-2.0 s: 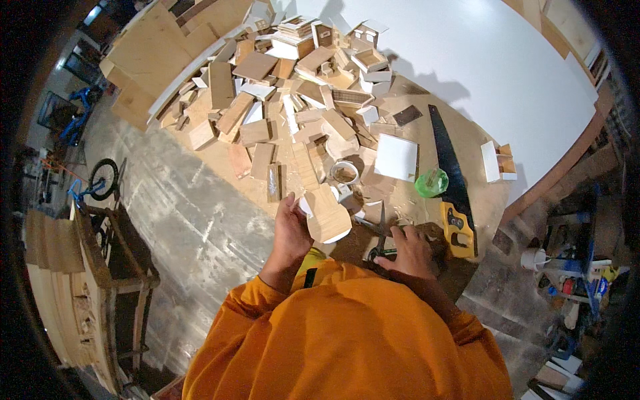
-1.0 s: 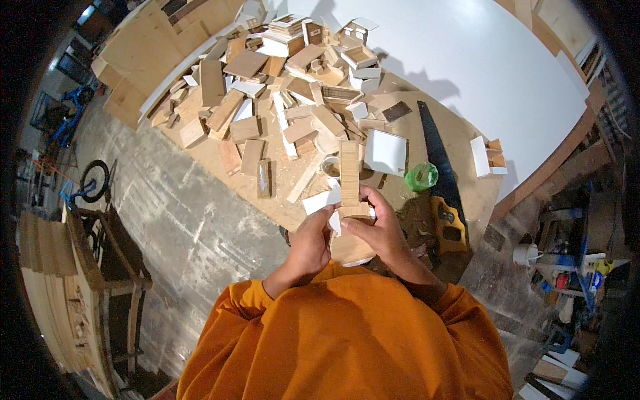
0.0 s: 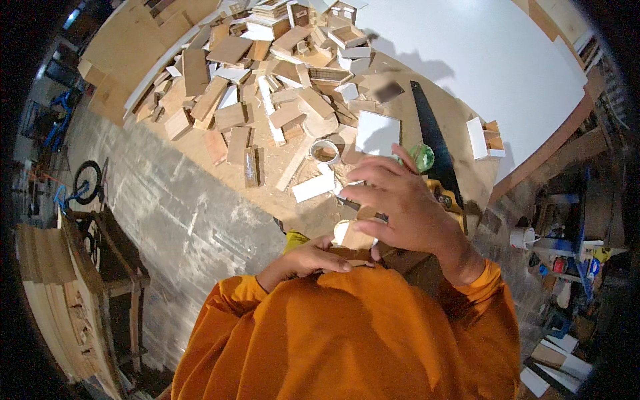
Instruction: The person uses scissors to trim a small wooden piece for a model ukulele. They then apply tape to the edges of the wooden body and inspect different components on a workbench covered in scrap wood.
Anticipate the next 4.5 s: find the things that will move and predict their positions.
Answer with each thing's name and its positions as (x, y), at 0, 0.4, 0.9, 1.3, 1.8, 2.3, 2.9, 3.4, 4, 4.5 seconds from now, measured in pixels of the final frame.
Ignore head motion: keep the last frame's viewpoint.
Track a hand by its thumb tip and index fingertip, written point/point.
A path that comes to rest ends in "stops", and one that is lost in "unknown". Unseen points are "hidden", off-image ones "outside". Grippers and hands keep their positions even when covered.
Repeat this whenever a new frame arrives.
wooden model ukulele with wide neck and white edging: (358, 233) (359, 248) (358, 248) (358, 230) (349, 219) (346, 201) (355, 199) (347, 168) (338, 190) (338, 201)
left hand: (351, 269)/(370, 242) (347, 265)/(358, 253) (346, 265)/(358, 243) (344, 259)/(359, 239) (340, 255)/(356, 230) (338, 241)/(354, 212) (347, 236)/(361, 219) (326, 196)/(316, 144) (331, 197)/(332, 171) (330, 198)/(332, 182)
right hand: (361, 224)/(350, 193) (354, 238)/(352, 226) (353, 238)/(352, 228) (356, 199)/(348, 178) (354, 184)/(353, 164) (356, 206)/(353, 201) (355, 197)/(352, 196) (346, 201)/(346, 179) (356, 197)/(353, 196) (353, 196)/(348, 200)

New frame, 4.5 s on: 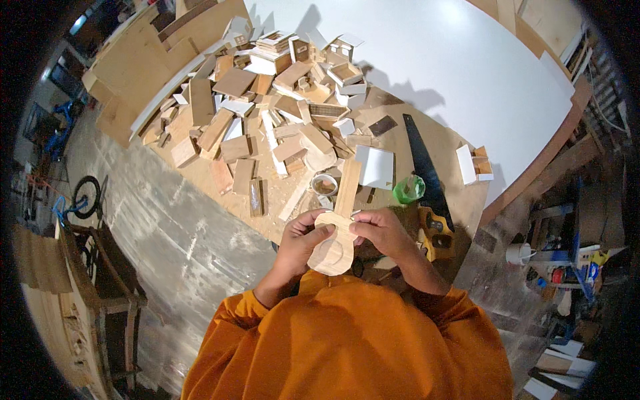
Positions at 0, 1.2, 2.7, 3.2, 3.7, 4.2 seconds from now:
wooden model ukulele with wide neck and white edging: (337, 230) (333, 212) (240, 71) (260, 60) (264, 61) (247, 62)
left hand: (330, 227)/(332, 213) (320, 210)/(320, 208) (242, 81)/(240, 84) (260, 72)/(260, 70) (258, 70)/(260, 68) (245, 128)/(255, 121)
right hand: (351, 225)/(346, 229) (354, 227)/(350, 226) (378, 263)/(382, 256) (357, 262)/(360, 258) (348, 264)/(350, 262) (326, 255)/(328, 250)

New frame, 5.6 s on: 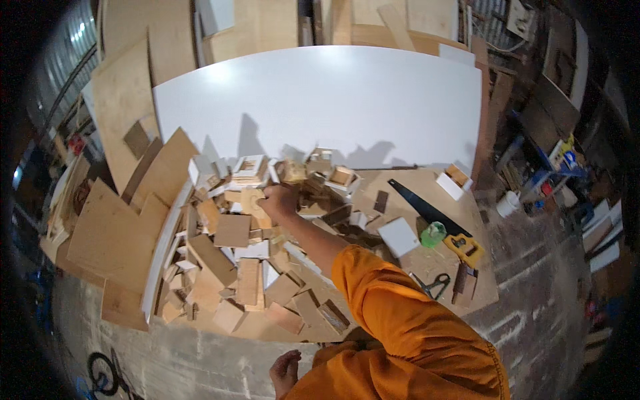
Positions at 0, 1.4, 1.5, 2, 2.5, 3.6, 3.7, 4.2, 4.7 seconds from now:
wooden model ukulele with wide neck and white edging: (252, 202) (422, 184) stops
oblong plain wooden block: (349, 243) (349, 243) (349, 243) (349, 243) (349, 243) (331, 266) (344, 237) (358, 217) (362, 220)
left hand: (295, 359)/(296, 353) (333, 342)/(335, 335) (333, 340)/(335, 334) (327, 333)/(329, 328) (332, 331)/(334, 327) (291, 362)/(294, 357) (296, 361)/(299, 356) (305, 360)/(307, 354) (317, 359)/(319, 353)
right hand: (256, 202)/(268, 202) (456, 211)/(455, 207) (456, 229)/(455, 225) (452, 253)/(453, 241) (416, 319)/(412, 305) (330, 283)/(334, 256) (336, 257)/(339, 230) (358, 227)/(359, 209) (351, 245)/(350, 234)

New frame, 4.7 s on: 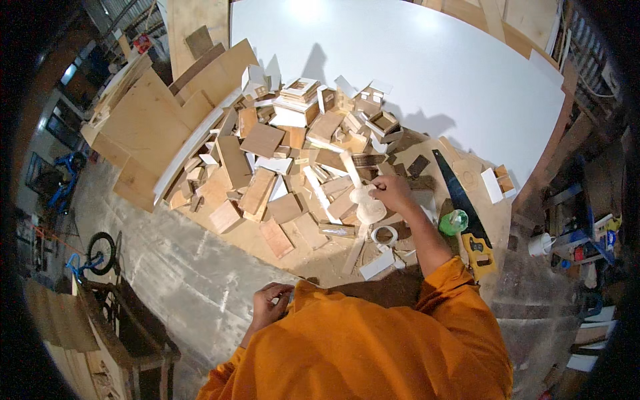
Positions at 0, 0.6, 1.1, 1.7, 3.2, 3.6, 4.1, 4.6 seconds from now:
wooden model ukulele with thin neck: (365, 198) (345, 228) (346, 259) (314, 242) (369, 252) (381, 253) (369, 256) (323, 232)
left hand: (287, 292)/(291, 288) (327, 251)/(334, 243) (317, 255)/(323, 238) (306, 253)/(316, 250) (350, 271)/(344, 229) (330, 257)/(335, 241) (337, 276)/(339, 265) (309, 257)/(310, 244)
right hand: (369, 196)/(373, 185) (356, 231)/(355, 228) (355, 262)/(356, 254) (331, 262)/(332, 249) (372, 259)/(372, 253) (395, 249)/(387, 250) (378, 248)/(369, 252) (414, 235)/(407, 241)

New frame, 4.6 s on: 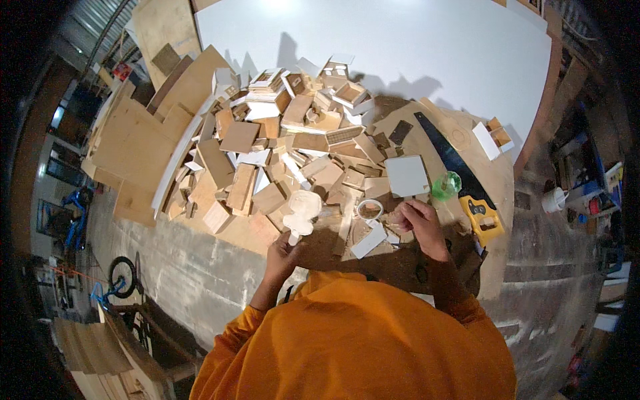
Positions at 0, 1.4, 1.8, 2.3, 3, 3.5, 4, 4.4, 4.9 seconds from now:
wooden model ukulele with thin neck: (301, 216) (182, 135) stops
squarish brown wooden block: (268, 198) (268, 198) (268, 198) (268, 198) (255, 220) (244, 230) (241, 232) (243, 231) (246, 229)
studded wooden brick: (327, 178) (327, 178) (327, 178) (327, 178) (327, 178) (327, 178) (328, 182) (301, 201) (300, 177)
left hand: (301, 243)/(301, 230) (193, 152)/(191, 145) (191, 149)/(186, 138) (213, 200)/(205, 183) (246, 239)/(253, 222) (236, 231)/(251, 222) (231, 230)/(252, 221) (222, 219)/(255, 220) (225, 217)/(255, 218)
right hand: (403, 206)/(397, 214) (413, 251)/(412, 253) (381, 254)/(379, 258) (293, 217)/(303, 206) (254, 236)/(262, 199) (308, 206)/(320, 174) (338, 198)/(331, 167) (309, 208)/(310, 178) (300, 187)/(306, 169)

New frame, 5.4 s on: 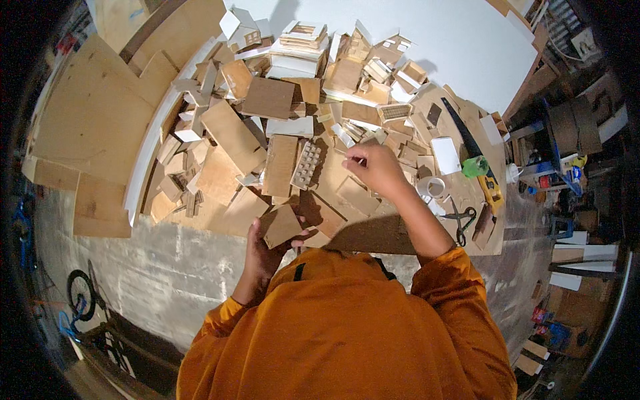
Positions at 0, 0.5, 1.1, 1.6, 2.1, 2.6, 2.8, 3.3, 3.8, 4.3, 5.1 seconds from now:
squarish brown wooden block: (280, 225) (286, 225) (290, 224) (304, 226) (318, 223) (315, 154) (324, 147) stops
studded wooden brick: (306, 165) (319, 155) (342, 164) (345, 205) (361, 185) (373, 203) (371, 202) (348, 211) (324, 205) (324, 210) (334, 203)
left hand: (255, 215)/(290, 208) (263, 215)/(295, 209) (269, 214)/(299, 210) (287, 222)/(312, 213) (328, 244)/(318, 199) (312, 154)/(305, 136) (330, 163)/(311, 130) (324, 240)/(317, 214) (322, 236)/(322, 218) (321, 236)/(315, 217) (318, 233)/(302, 203)
right hand: (341, 164)/(347, 154) (317, 172)/(326, 155) (360, 170)/(350, 154) (357, 197)/(349, 193) (370, 195)/(370, 186) (382, 207)/(381, 201) (380, 210)/(379, 203) (360, 223)/(361, 214) (336, 211)/(337, 204) (337, 228)/(335, 205) (350, 213)/(346, 210)

